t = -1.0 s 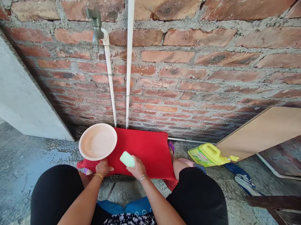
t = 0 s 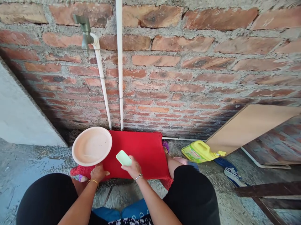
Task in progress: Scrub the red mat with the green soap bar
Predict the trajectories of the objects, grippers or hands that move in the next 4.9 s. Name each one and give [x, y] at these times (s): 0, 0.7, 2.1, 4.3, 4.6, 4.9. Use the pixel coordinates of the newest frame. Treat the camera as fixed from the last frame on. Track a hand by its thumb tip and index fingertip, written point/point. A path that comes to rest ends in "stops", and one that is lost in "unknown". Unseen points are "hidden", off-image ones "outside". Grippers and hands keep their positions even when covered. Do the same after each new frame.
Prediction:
pale green soap bar: [141, 154] [132, 154] [128, 159] [158, 149] [125, 152] [161, 150]

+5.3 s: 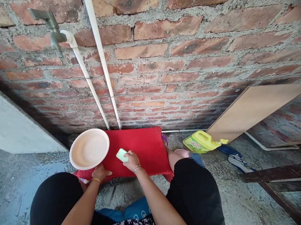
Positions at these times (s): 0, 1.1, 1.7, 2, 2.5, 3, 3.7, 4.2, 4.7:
pale green soap bar: [123, 156] [152, 148] [162, 148] [129, 146] [156, 139] [133, 138] [136, 132] [131, 132] [164, 137]
right hand: [125, 164]/[123, 157] [146, 149]/[149, 148] [157, 147]/[160, 149] [129, 151]/[130, 148] [148, 141]/[151, 140] [133, 144]/[133, 141] [126, 135]/[129, 133] [130, 137]/[131, 134] [157, 137]/[159, 138]

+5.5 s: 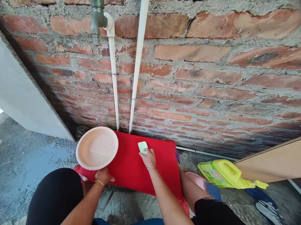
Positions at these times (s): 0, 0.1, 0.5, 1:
pale green soap bar: [143, 148] [157, 152] [147, 152] [132, 151]
right hand: [141, 153]/[142, 151] [153, 156]/[156, 154] unknown

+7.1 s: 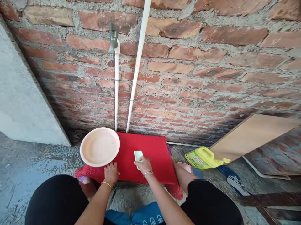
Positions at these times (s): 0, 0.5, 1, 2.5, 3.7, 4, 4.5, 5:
pale green soap bar: [139, 158] [125, 150] [170, 154] [145, 138] [147, 139] [121, 140] [147, 141] [163, 145]
left hand: [117, 174]/[116, 163] [121, 173]/[116, 161] [123, 172]/[118, 158] stops
right hand: [136, 162]/[138, 161] [124, 157]/[126, 153] [165, 156]/[167, 156] [142, 141]/[144, 140] [144, 140]/[146, 139] [119, 146]/[120, 143] [144, 145]/[146, 143] [158, 147]/[161, 147]

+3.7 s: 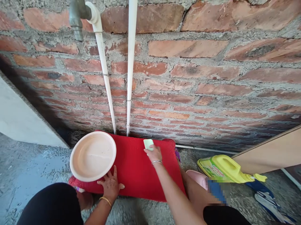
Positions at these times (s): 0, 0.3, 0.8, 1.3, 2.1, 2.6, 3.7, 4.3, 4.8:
pale green soap bar: [149, 146] [119, 146] [150, 147] [169, 153] [146, 154] [175, 163] [168, 166] [134, 170] [150, 176]
left hand: [122, 185]/[115, 166] [122, 184]/[115, 166] [120, 183]/[115, 166] [121, 184]/[115, 166] [121, 184]/[114, 166] [121, 184]/[115, 166] [110, 190]/[111, 174] [105, 193]/[108, 182] [105, 193]/[108, 187]
right hand: [145, 146]/[149, 145] [116, 153]/[117, 150] [146, 152]/[149, 150] [163, 156]/[167, 156] [143, 160]/[145, 157] [168, 165]/[171, 166] [163, 171]/[167, 170] [132, 174]/[135, 171] unknown

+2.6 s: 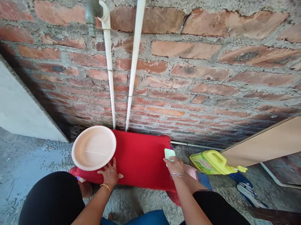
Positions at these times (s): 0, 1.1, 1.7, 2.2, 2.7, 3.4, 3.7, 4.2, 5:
pale green soap bar: [170, 155] [163, 158] [132, 161] [147, 166] [162, 171] [131, 174] [166, 182] [122, 166] [165, 165]
left hand: [120, 174]/[114, 158] [110, 179]/[111, 165] [105, 181]/[108, 172] [106, 181]/[108, 176] [103, 180]/[105, 176] [103, 180]/[105, 173] [104, 181]/[105, 174] [93, 174]/[96, 164] [114, 183]/[117, 173]
right hand: [163, 157]/[166, 158] [159, 162]/[162, 162] [130, 165]/[134, 162] unknown

